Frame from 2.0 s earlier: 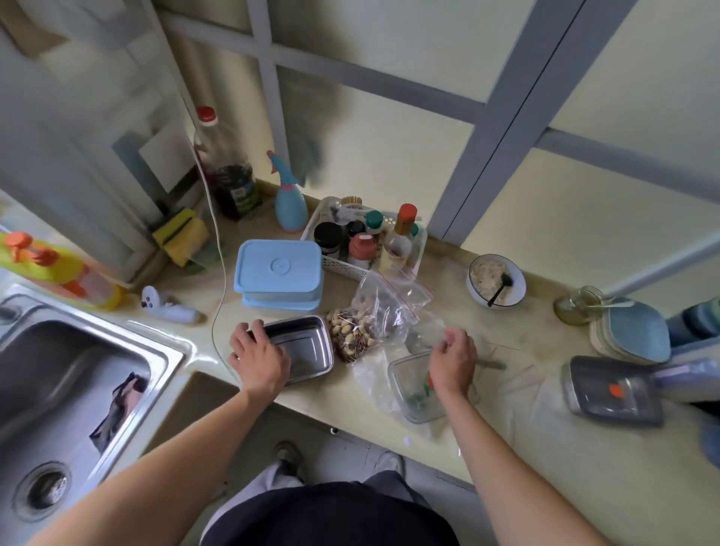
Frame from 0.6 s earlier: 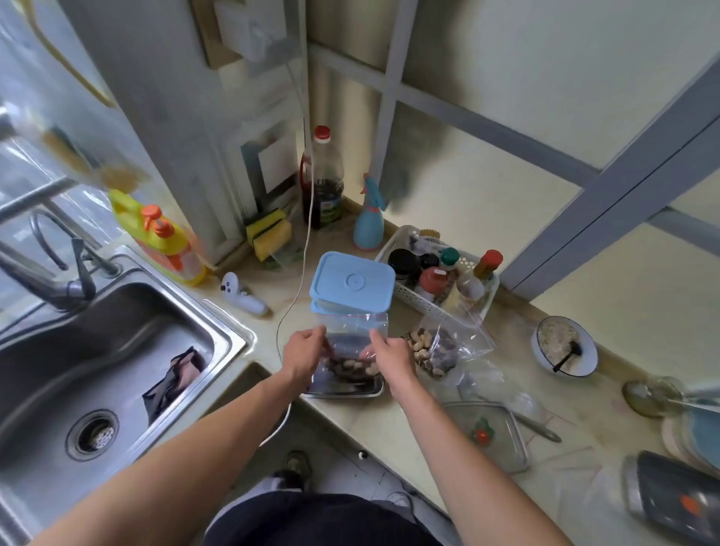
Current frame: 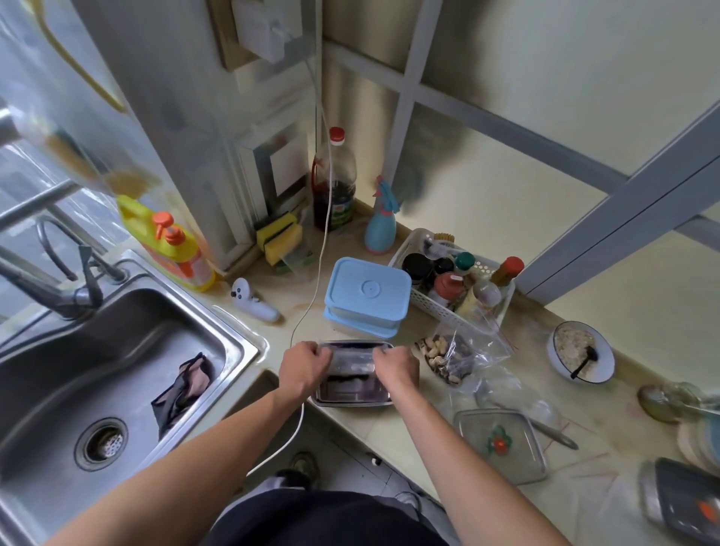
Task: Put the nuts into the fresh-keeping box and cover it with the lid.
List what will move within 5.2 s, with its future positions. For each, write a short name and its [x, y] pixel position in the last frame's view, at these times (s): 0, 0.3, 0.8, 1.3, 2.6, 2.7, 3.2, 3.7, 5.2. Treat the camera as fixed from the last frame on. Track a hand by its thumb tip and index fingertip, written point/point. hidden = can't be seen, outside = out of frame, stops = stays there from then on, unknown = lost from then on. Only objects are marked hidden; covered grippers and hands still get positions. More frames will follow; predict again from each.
clear lid with orange valve: [499, 446] [499, 446] [499, 446] [499, 446] [439, 364] [415, 357] [359, 372] stops
clear zip bag of nuts: [352, 370] [354, 373] [356, 370] [359, 368] [363, 384] [363, 384] [363, 384] hidden hidden
left hand: [324, 349]/[318, 366] [319, 383]/[325, 358] [331, 403]/[330, 381] [347, 381]/[340, 378] [380, 353]/[397, 361] [350, 341]/[373, 352] [320, 380]/[307, 358] [317, 349]/[314, 353] [361, 414]/[350, 333]
right hand: [380, 349]/[378, 361] [377, 368]/[380, 365] [359, 396]/[367, 387] [377, 379]/[371, 383] [486, 360]/[477, 353] [473, 355]/[456, 352] [384, 375]/[395, 359] [382, 362]/[400, 355] [376, 365]/[395, 361]

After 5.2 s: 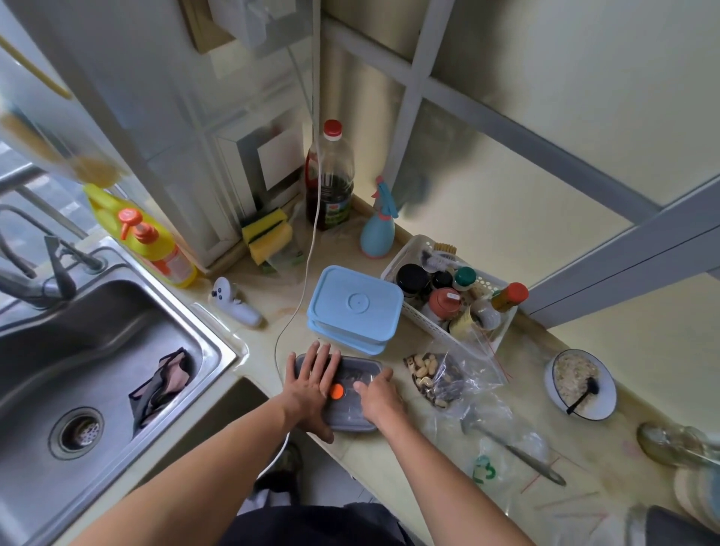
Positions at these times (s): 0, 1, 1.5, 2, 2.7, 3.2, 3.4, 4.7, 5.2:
rectangular steel food box: [336, 394] [356, 409] [364, 301] stops
clear lid with orange valve: [336, 392] [357, 405] [363, 295] stops
rectangular steel food box: [677, 530] [677, 530] [677, 530] [677, 530] outside [650, 539] [640, 545] [357, 397] [359, 397]
clear lid with orange valve: [684, 533] [684, 533] [684, 533] [684, 533] outside [664, 545] outside [357, 397] [359, 395]
left hand: [337, 436]/[333, 348] [331, 454]/[368, 363] [345, 331]/[378, 267] [402, 351]/[407, 302] [450, 464]/[472, 485] [448, 459]/[454, 473] [443, 455]/[458, 471] [294, 401]/[301, 403] [301, 396]/[307, 398]
right hand: [358, 383]/[380, 378] [409, 373]/[401, 381] [397, 308]/[410, 300] [413, 330]/[406, 339] outside outside outside [344, 424]/[348, 407] [311, 416]/[325, 390]

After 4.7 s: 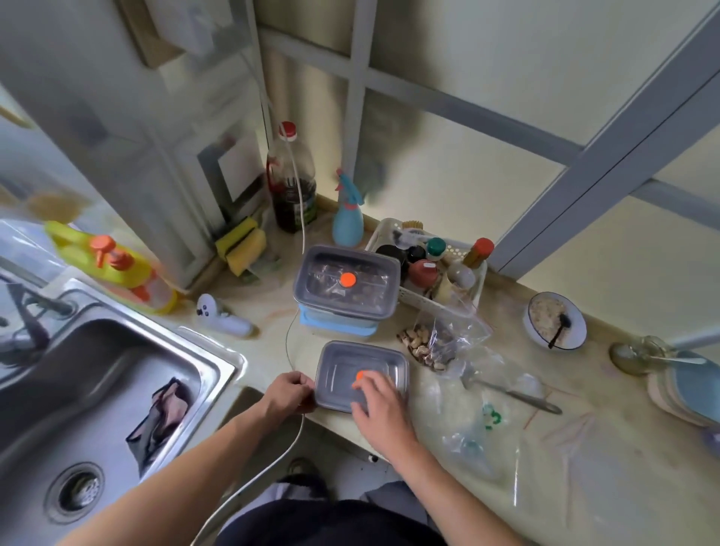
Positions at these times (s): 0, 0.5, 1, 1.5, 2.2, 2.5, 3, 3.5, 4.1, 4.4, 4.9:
clear lid with orange valve: [361, 377] [363, 375] [364, 376] [365, 377] [365, 375] [391, 364] [487, 441] stops
clear zip bag of pale nuts: [429, 342] [429, 342] [429, 342] [429, 342] [429, 342] [429, 342] [429, 342] [430, 336] [436, 331] [429, 328] [386, 348]
left hand: [301, 396]/[309, 396] [308, 390]/[314, 389] [321, 385]/[314, 406] [306, 400]/[316, 402] [314, 396]/[318, 403] [323, 388]/[316, 391] [331, 394]/[317, 375] [348, 405]/[342, 375] [360, 379]/[371, 364] [400, 368]/[386, 338] [380, 349]/[388, 360]
right hand: [355, 404]/[356, 388] [323, 405]/[330, 377] [348, 415]/[358, 386] [321, 394]/[330, 371] [324, 390]/[332, 371] [369, 358]/[364, 362] [510, 385]/[507, 390] [470, 334]/[475, 332] [469, 311]/[461, 305] [468, 308]/[458, 323] [421, 325]/[410, 336]

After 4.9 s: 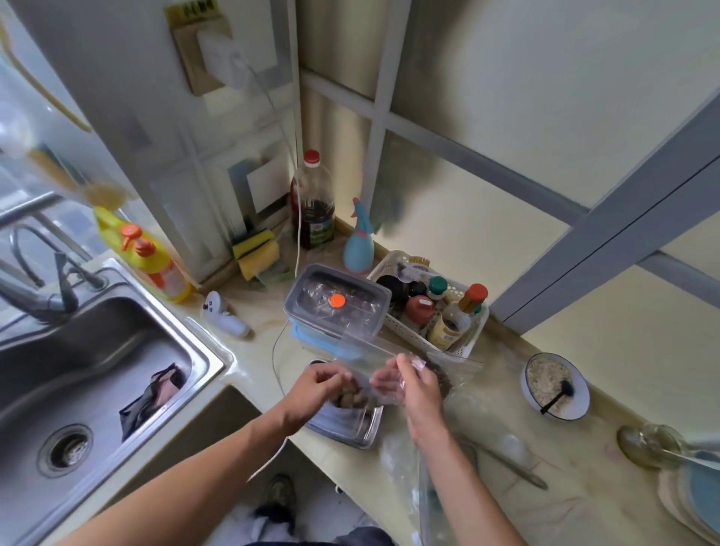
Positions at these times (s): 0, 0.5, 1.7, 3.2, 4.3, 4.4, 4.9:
clear zip bag of pale nuts: [364, 375] [342, 403] [341, 406] hidden hidden hidden hidden
clear zip bag of dark nuts: [443, 375] [443, 375] [443, 375] [348, 405] [335, 397] stops
left hand: [351, 374]/[358, 386] [315, 385]/[315, 401] [333, 409]/[339, 392] [349, 392]/[349, 406] [320, 396]/[311, 381] [329, 414]/[330, 399] [324, 409]/[335, 390]
right hand: [398, 359]/[386, 367] [380, 382]/[385, 373] [356, 400]/[352, 394] [381, 385]/[399, 387] [353, 440]/[349, 411] [350, 429]/[347, 408] [343, 415]/[343, 388]

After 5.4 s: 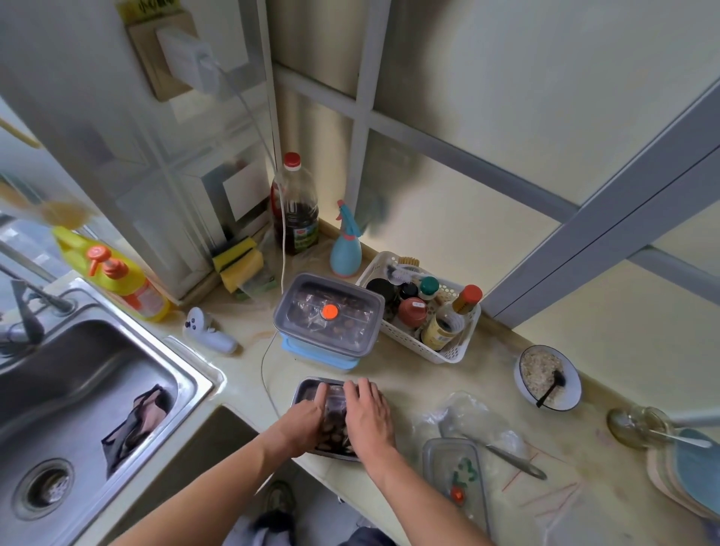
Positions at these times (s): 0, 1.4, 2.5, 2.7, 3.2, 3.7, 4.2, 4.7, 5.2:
clear lid with orange valve: [457, 493] [457, 493] [451, 460] [394, 448] [335, 415] stops
left hand: [314, 424]/[324, 389] [344, 435]/[342, 396] [409, 430]/[409, 410] [378, 394]/[369, 414] [298, 402]/[292, 388] [289, 393]/[299, 372] [317, 467]/[312, 373] [314, 461]/[311, 374] [310, 450]/[313, 374]
right hand: [354, 428]/[347, 402] [356, 433]/[359, 398] [430, 415]/[438, 405] [397, 404]/[407, 399] [374, 416]/[384, 410] [374, 412]/[387, 400] [350, 406]/[358, 378] [327, 423]/[358, 373] [327, 421]/[360, 372]

